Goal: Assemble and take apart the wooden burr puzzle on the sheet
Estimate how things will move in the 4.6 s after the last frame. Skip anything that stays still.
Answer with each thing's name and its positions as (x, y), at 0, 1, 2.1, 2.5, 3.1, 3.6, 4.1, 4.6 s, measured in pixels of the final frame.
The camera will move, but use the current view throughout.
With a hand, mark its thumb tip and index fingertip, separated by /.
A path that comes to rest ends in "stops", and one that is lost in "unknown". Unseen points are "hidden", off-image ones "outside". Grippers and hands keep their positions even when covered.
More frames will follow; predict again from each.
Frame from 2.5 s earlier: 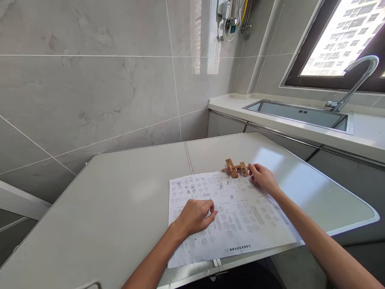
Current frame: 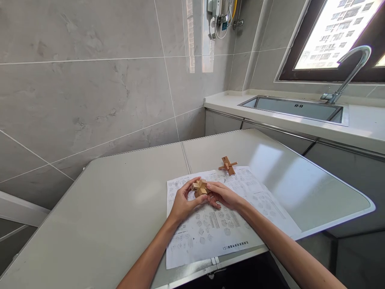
small light wooden burr puzzle: (200, 189) (202, 193) (200, 191) (200, 189) (200, 187) (196, 186) (196, 185) (180, 182)
left hand: (206, 196)/(201, 178) (203, 200)/(206, 184) (203, 201)/(204, 182) (204, 195)/(202, 179) (202, 197)/(202, 176) (205, 191)/(197, 176) (204, 190)/(196, 176) (188, 183)/(177, 175)
right hand: (205, 185)/(202, 194) (207, 200)/(208, 210) (205, 198)/(206, 207) (203, 194)/(203, 204) (207, 188)/(205, 195) (202, 187)/(197, 189) (203, 185)/(198, 187) (208, 176)/(204, 180)

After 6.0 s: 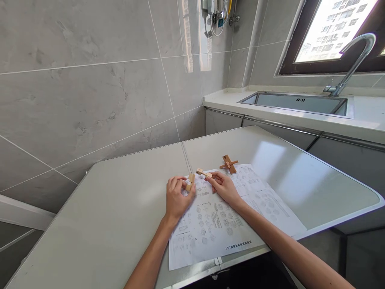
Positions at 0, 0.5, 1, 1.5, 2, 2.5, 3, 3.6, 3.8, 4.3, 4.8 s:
small light wooden burr puzzle: (189, 183) (176, 183) (179, 184) (182, 182) (191, 188) (193, 194) (178, 185) (175, 186) (174, 187) stops
small light notched wooden piece: (203, 173) (204, 175) (202, 176) (200, 181) (200, 186) (196, 189) hidden hidden hidden hidden hidden
brown wooden cross puzzle: (229, 164) (229, 164) (229, 164) (229, 164) (229, 164) (229, 164) (229, 164) (228, 163) (220, 162) (202, 192) (198, 190)
left hand: (192, 185)/(188, 190) (174, 183)/(167, 192) (179, 188)/(172, 191) (188, 188)/(180, 175) (196, 195)/(194, 179) (201, 197)/(198, 182) (184, 184)/(179, 179) (187, 184)/(184, 177) (188, 183)/(186, 178) (209, 212)/(202, 180) (209, 207)/(198, 180)
right hand: (207, 177)/(206, 178) (206, 178)/(207, 180) (205, 179)/(207, 181) (204, 184)/(206, 186) (203, 190)/(207, 191) (200, 194)/(197, 193) (210, 173)/(209, 177) (226, 163)/(229, 167) (219, 168)/(223, 175) (210, 191)/(218, 193) (204, 185)/(210, 195)

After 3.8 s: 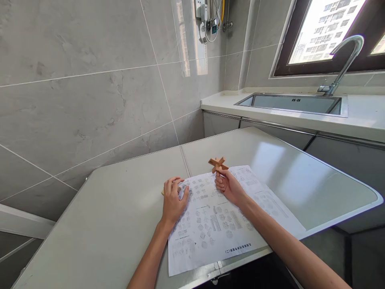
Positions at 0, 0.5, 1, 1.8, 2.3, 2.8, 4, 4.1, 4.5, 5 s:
brown wooden cross puzzle: (218, 165) (201, 196) (197, 194) (198, 197) (199, 197) (199, 197) (199, 194) (198, 194) (196, 190) (196, 190)
left hand: (186, 187)/(185, 182) (208, 215)/(201, 183) (208, 211)/(197, 184) (209, 210)/(196, 184) (205, 205)/(197, 182) (206, 208)/(198, 183) (210, 209)/(197, 187) (209, 206)/(196, 187) (204, 197)/(197, 189) (205, 198)/(198, 187)
right hand: (217, 171)/(221, 178) (208, 195)/(217, 197) (203, 188)/(209, 198) (204, 188)/(208, 199) (204, 190)/(207, 196) (205, 189)/(208, 198) (204, 188)/(203, 188) (204, 187)/(202, 186) (201, 194)/(197, 192) (209, 177)/(206, 178)

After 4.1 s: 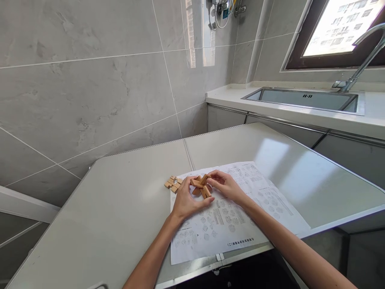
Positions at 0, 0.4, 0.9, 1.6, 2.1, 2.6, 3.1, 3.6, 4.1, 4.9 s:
brown wooden cross puzzle: (202, 186) (199, 183) (199, 183) (193, 178) (192, 177) (192, 178) (193, 178) (197, 178) (203, 180) (204, 180)
brown notched wooden slat: hidden hidden (208, 165) (207, 177) (207, 179) (206, 182) stops
left hand: (212, 199)/(200, 180) (207, 190)/(200, 182) (209, 191)/(201, 180) (185, 175)/(201, 179) (183, 174)/(200, 176) (183, 174)/(200, 177) (185, 174)/(200, 177) (194, 180)/(203, 176) (206, 191)/(207, 178) (210, 198)/(208, 181)
right hand: (208, 180)/(206, 179) (204, 187)/(200, 185) (214, 170)/(210, 171) (208, 181)/(208, 179) (207, 183)/(207, 180) (207, 187)/(207, 183) (206, 186)/(207, 183) (208, 184)/(207, 169) (206, 188)/(200, 178) (206, 183)/(201, 177)

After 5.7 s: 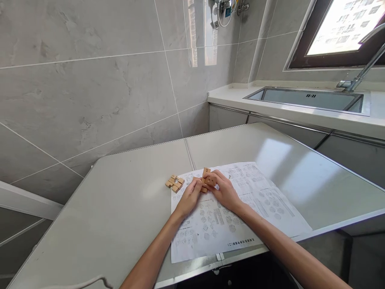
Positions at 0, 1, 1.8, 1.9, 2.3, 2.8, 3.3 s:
brown wooden cross puzzle: (206, 181) (198, 177) (208, 197) (209, 197) (210, 197) (210, 199) (209, 202)
brown notched wooden slat: (208, 184) (208, 184) (208, 184) (208, 184) (207, 186) (206, 190) (208, 194)
brown notched wooden slat: hidden (207, 168) (205, 177) (205, 177) (204, 178) (209, 185) (208, 188)
left hand: (202, 181)/(209, 184) (198, 180)/(199, 179) (208, 194)/(210, 194) (208, 195)/(210, 194) (208, 193)/(210, 192) (211, 195)/(209, 185) (217, 207)/(209, 186)
right hand: (207, 183)/(203, 179) (214, 173)/(212, 180) (212, 177)/(210, 178) (212, 177)/(209, 178) (212, 178)/(207, 179) (212, 180)/(206, 181) (212, 179)/(208, 177)

